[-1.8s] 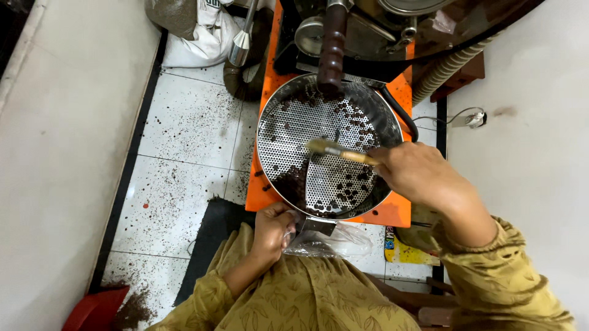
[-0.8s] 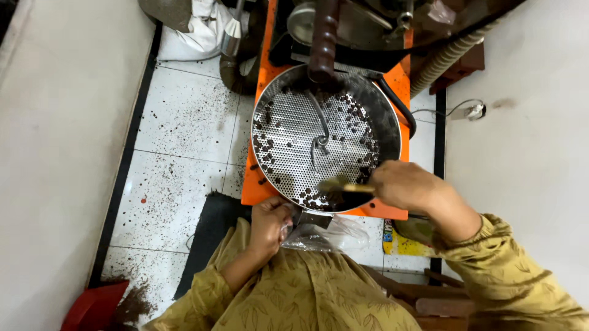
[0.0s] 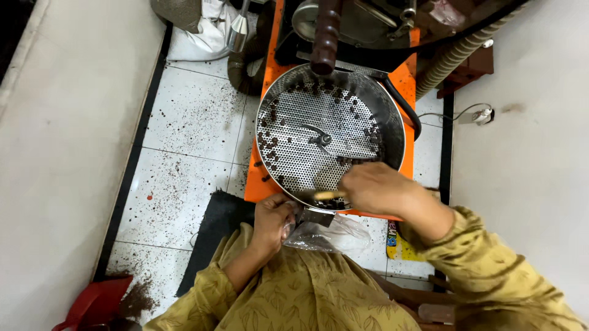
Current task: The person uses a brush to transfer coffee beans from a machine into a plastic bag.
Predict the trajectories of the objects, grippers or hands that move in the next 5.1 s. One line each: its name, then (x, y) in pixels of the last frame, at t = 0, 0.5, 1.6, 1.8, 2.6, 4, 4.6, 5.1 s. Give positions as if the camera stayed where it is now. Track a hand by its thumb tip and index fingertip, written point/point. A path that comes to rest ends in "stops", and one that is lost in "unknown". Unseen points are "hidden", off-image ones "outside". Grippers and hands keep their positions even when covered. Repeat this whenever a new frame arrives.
wooden-handled paintbrush: (322, 195) (305, 125) (358, 173) (333, 195) (329, 196) (354, 176) (329, 194) (292, 157)
right hand: (349, 190)/(352, 200) (341, 136)/(320, 122) (387, 178)/(391, 184) (358, 194)/(366, 200) (360, 192)/(368, 203) (385, 183)/(390, 192) (359, 188)/(367, 200) (323, 174)/(330, 181)

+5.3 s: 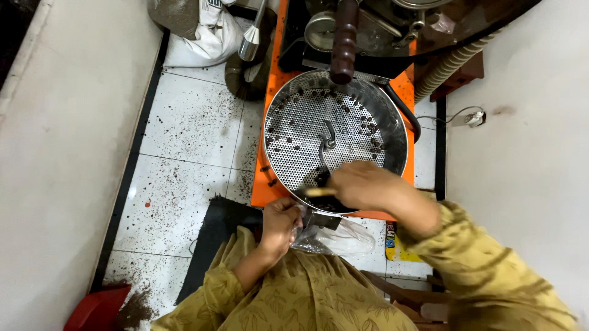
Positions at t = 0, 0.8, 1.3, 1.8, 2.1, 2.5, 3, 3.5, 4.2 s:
wooden-handled paintbrush: (315, 192) (310, 113) (342, 199) (327, 183) (347, 189) (329, 185) (297, 135) (356, 124) (334, 195)
right hand: (343, 191)/(346, 196) (343, 124)/(342, 127) (371, 208)/(372, 212) (358, 179)/(359, 189) (371, 185)/(377, 186) (352, 181)/(359, 187) (331, 146)/(338, 153) (376, 139)/(380, 143) (354, 192)/(359, 201)

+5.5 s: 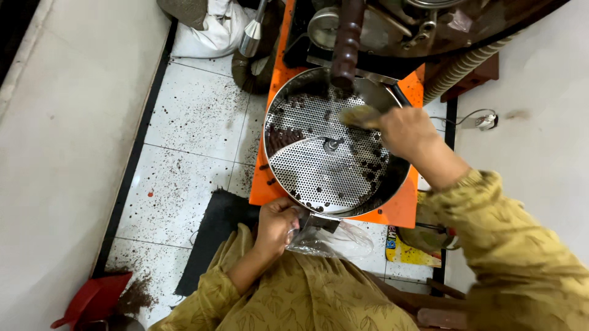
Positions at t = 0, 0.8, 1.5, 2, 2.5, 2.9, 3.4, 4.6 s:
wooden-handled paintbrush: (364, 119) (326, 180) (296, 127) (354, 182) (330, 112) (365, 182) (337, 204) (294, 142)
right hand: (390, 130)/(394, 134) (365, 184)/(361, 194) (330, 134)/(328, 135) (390, 182)/(387, 191) (365, 115)/(349, 113) (394, 189)/(398, 201) (363, 205)/(370, 217) (327, 140)/(324, 142)

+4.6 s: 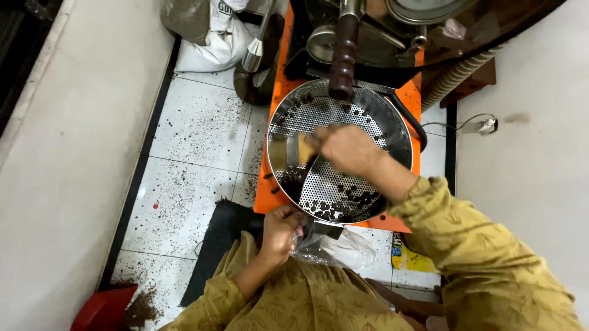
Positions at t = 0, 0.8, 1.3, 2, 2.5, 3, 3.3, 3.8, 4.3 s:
wooden-handled paintbrush: (296, 150) (352, 193) (332, 198) (332, 206) (324, 113) (357, 202) (342, 210) (346, 201) (364, 193)
right hand: (328, 147)/(325, 149) (384, 202)/(385, 213) (373, 200)/(377, 210) (367, 206)/(369, 213) (357, 119)/(359, 122) (392, 200)/(391, 208) (372, 208)/(373, 218) (382, 203)/(381, 207) (393, 192)/(396, 197)

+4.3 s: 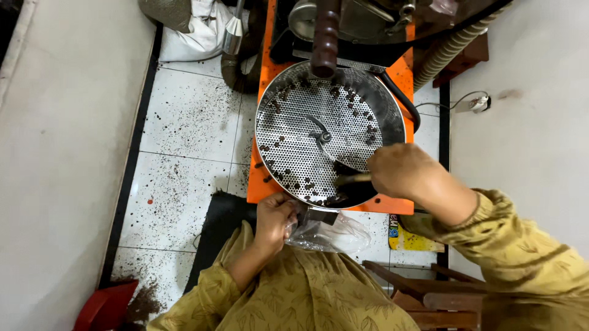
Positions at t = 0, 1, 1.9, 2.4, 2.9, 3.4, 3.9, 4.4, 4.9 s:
wooden-handled paintbrush: (355, 178) (294, 114) (328, 174) (329, 188) (325, 183) (348, 125) (335, 195) (332, 193) (330, 188)
right hand: (385, 175)/(387, 181) (330, 120)/(330, 122) (364, 181)/(365, 187) (363, 184)/(367, 191) (357, 182)/(361, 189) (383, 139)/(387, 144) (365, 190)/(370, 204) (367, 188)/(369, 197) (357, 187)/(369, 190)

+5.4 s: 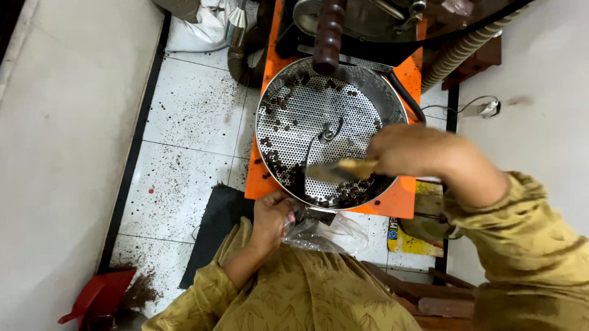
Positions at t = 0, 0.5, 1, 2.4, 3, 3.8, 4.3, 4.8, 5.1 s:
wooden-handled paintbrush: (344, 170) (302, 114) (359, 139) (312, 170) (370, 142) (330, 188) (358, 140) (311, 153) (285, 148)
right hand: (378, 174)/(387, 176) (343, 120)/(322, 111) (387, 151)/(392, 154) (348, 166)/(337, 165) (398, 152)/(401, 153) (361, 180)/(352, 187) (404, 144)/(410, 149) (354, 152)/(330, 155) (320, 140)/(302, 145)

